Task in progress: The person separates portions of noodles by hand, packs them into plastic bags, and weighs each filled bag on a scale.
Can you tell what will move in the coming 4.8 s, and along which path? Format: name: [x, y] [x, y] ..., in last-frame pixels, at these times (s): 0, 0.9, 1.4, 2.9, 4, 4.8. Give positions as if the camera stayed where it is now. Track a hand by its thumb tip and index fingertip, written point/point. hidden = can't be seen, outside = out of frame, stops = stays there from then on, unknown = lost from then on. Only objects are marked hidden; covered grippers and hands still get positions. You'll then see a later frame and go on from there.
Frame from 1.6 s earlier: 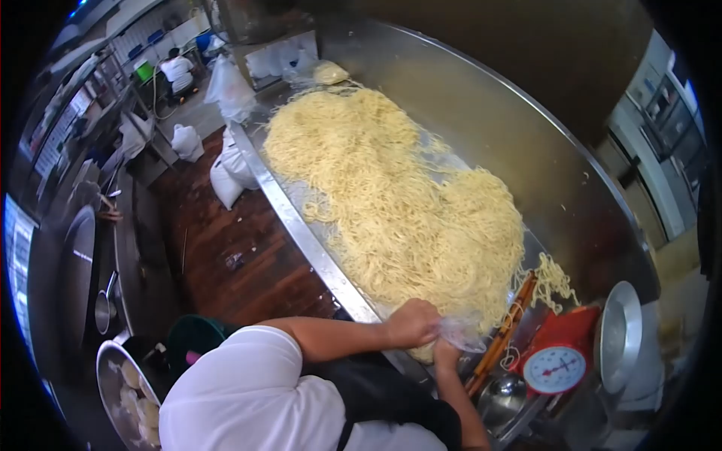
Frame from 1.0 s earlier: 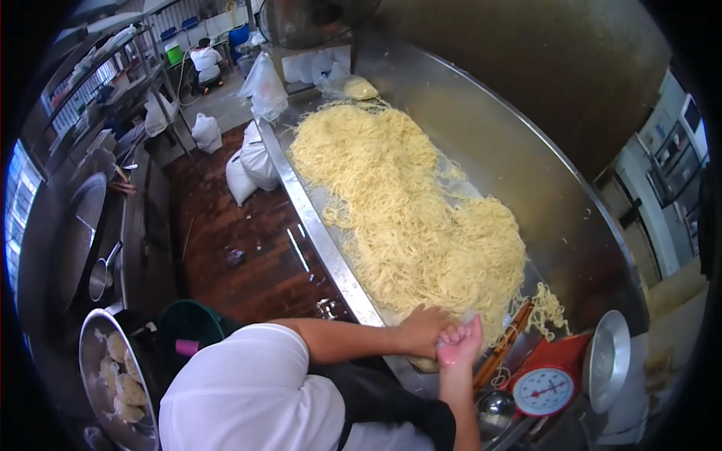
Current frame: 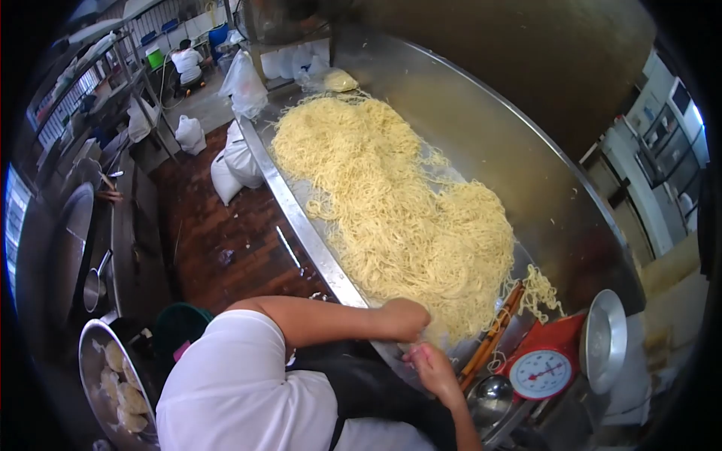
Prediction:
small clear bag filled with noodles: [421, 338] [409, 328] [413, 343] [89, 371] hidden hidden
large pile of yellow noodles: [393, 210] [393, 210] [393, 210] [393, 210] [374, 171] [373, 164]
left hand: [423, 338]/[415, 332] [421, 318]/[427, 315] [432, 329]/[421, 335] [129, 320]/[123, 306] [310, 158]/[312, 139] [304, 133]/[310, 135]
right hand: [415, 350]/[414, 353] [429, 324]/[453, 309] [428, 329]/[430, 318] [201, 341]/[204, 335] [320, 168]/[324, 167] [359, 171]/[379, 168]

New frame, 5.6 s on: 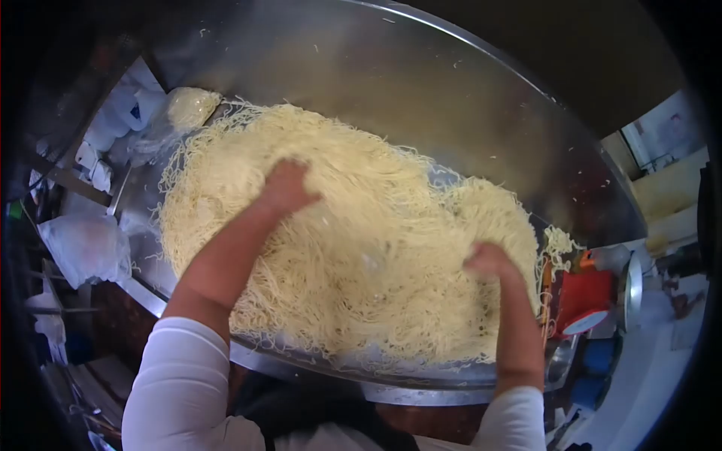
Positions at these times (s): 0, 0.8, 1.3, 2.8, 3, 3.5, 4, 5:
clear plastic bag with rolled rim: hidden hidden hidden [28, 256] [39, 291] [149, 332] [118, 342] [115, 356]
large pile of yellow noodles: [350, 235] [342, 241] [335, 238] [321, 221] stops
left hand: [320, 199]/[305, 166] [372, 325]/[370, 290] [344, 322]/[336, 285] [29, 269]/[31, 264] unknown
right hand: [469, 268]/[473, 258] [415, 327]/[435, 298] [420, 314]/[447, 281] [53, 293]/[28, 257] [56, 271]/[40, 244] [155, 338]/[159, 305] [208, 284]/[179, 260] [175, 265]/[177, 259]

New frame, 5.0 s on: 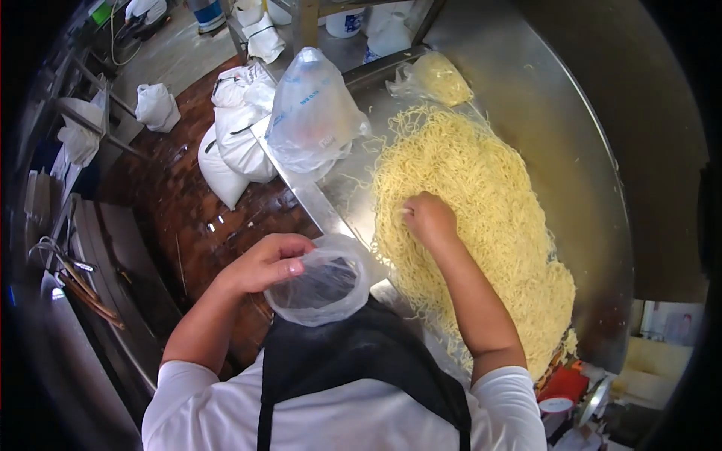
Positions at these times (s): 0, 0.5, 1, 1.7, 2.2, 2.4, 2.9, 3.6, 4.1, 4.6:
clear plastic bag with rolled rim: [320, 281] [325, 285] [338, 282] [472, 335] [415, 296] [419, 298] [402, 305] [372, 304] [357, 288] [353, 283]
clump of thick, uneven noodle strands: [406, 212] [504, 216] [686, 213] [696, 256] [677, 323] [657, 358] [597, 352] hidden hidden hidden
left hand: [308, 269]/[317, 263] [320, 278]/[323, 272] [336, 276]/[334, 256] [527, 300]/[530, 279] [404, 260]/[400, 256] [420, 250]/[421, 233] [395, 242]/[383, 229] [349, 275]/[345, 268] [337, 262]/[335, 253] [335, 258]/[334, 252]
right hand: [408, 215]/[409, 210] [556, 198]/[549, 190] unknown

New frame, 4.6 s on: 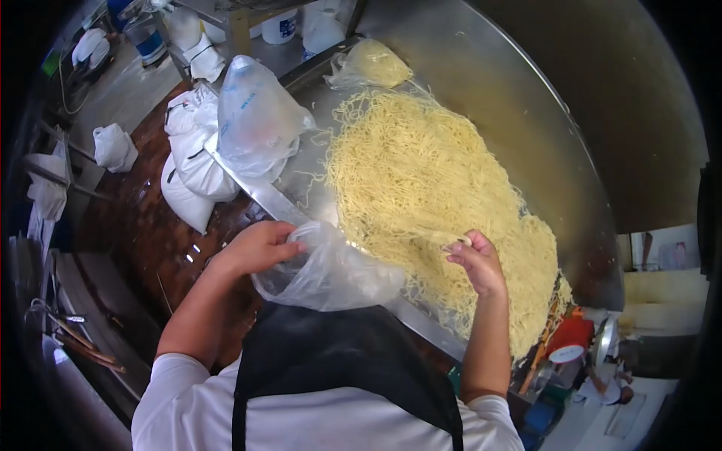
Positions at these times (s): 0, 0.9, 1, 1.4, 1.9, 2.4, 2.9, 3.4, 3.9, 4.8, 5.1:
clear plastic bag with rolled rim: [325, 271] [334, 274] [336, 273] [333, 271] [340, 271] [346, 272] [345, 276] [293, 276] [306, 268] [323, 262] [325, 256]
large pile of yellow noodles: [440, 203] [440, 203] [440, 203] [440, 203] [440, 203] [440, 203] [440, 203] [450, 201] [445, 216] [460, 225] [460, 225]
handful of yellow noodles: hidden hidden hidden hidden hidden hidden hidden hidden hidden [608, 101] [640, 151]
left hand: [302, 249]/[300, 245] [305, 251]/[303, 247] [308, 250]/[307, 246] [304, 243]/[305, 241] [312, 243]/[314, 238] [319, 243]/[321, 240] [316, 254]/[318, 245] [269, 275]/[273, 275] [291, 258]/[294, 255] [311, 260]/[314, 247] [318, 237]/[323, 233]
right hand: [458, 244]/[463, 244] [459, 250]/[458, 246] [459, 252]/[459, 248] [461, 260]/[463, 260] [488, 260]/[490, 257] [461, 310]/[463, 308] [397, 253]/[389, 211] [368, 154]/[389, 120] [432, 144]/[437, 126] unknown

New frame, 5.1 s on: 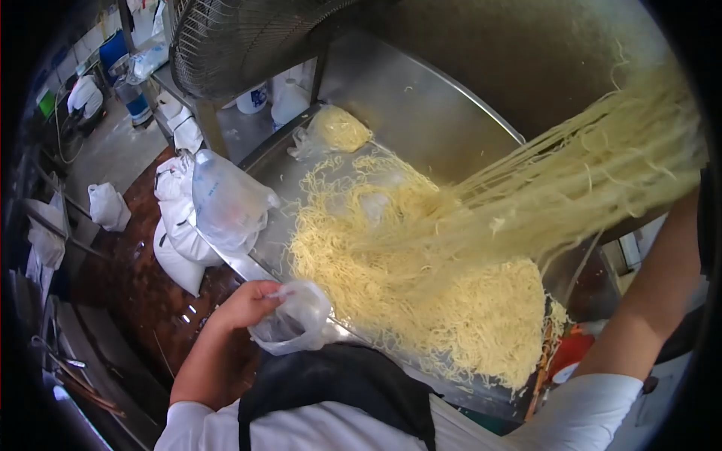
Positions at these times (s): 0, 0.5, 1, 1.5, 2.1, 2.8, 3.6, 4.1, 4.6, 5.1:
clear plastic bag with rolled rim: [293, 318] [290, 316] [314, 326] [305, 299] [462, 139] [460, 223] [387, 264] [301, 314] [355, 343] [427, 362]
handful of yellow noodles: [598, 163] [503, 222] [401, 284] [550, 262] [574, 270] [452, 220] [382, 294] [358, 291] [361, 263] [372, 213]
left hand: [285, 302]/[291, 298] [280, 290]/[290, 288] [306, 303]/[314, 300] [272, 261]/[280, 250] [432, 103]/[434, 98] [488, 277]/[499, 259] [384, 209]/[392, 210] [347, 290]/[350, 261] [348, 266]/[354, 231] [426, 252]/[464, 201]

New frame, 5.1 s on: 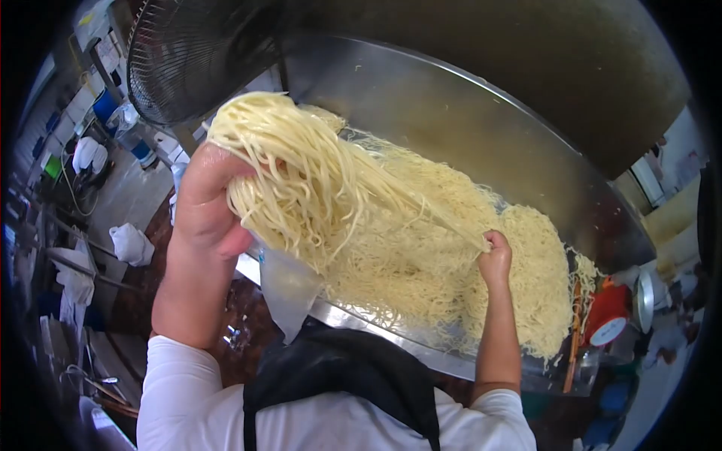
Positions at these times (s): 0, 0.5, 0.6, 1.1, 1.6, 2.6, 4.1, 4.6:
clear plastic bag with rolled rim: [289, 284] [296, 278] [299, 279] [302, 262] [295, 266] [302, 290] [317, 278] [303, 271]
handful of yellow noodles: [299, 175] [295, 146] [301, 145] [317, 209] [297, 247] [306, 263] [325, 257] [306, 264]
left hand: [238, 162]/[277, 115] [210, 111]/[264, 62] [213, 111]/[266, 60] [280, 193]/[296, 170] [282, 225]/[292, 214] [329, 270]/[343, 247] [342, 257]/[339, 264] [274, 276]/[263, 268]
right hand: [477, 247]/[480, 240] [384, 267]/[402, 188] [346, 267]/[362, 197] [386, 230]/[378, 211] [298, 262]/[296, 256] [305, 257]/[294, 251] [345, 249]/[352, 251] [411, 225]/[417, 235]

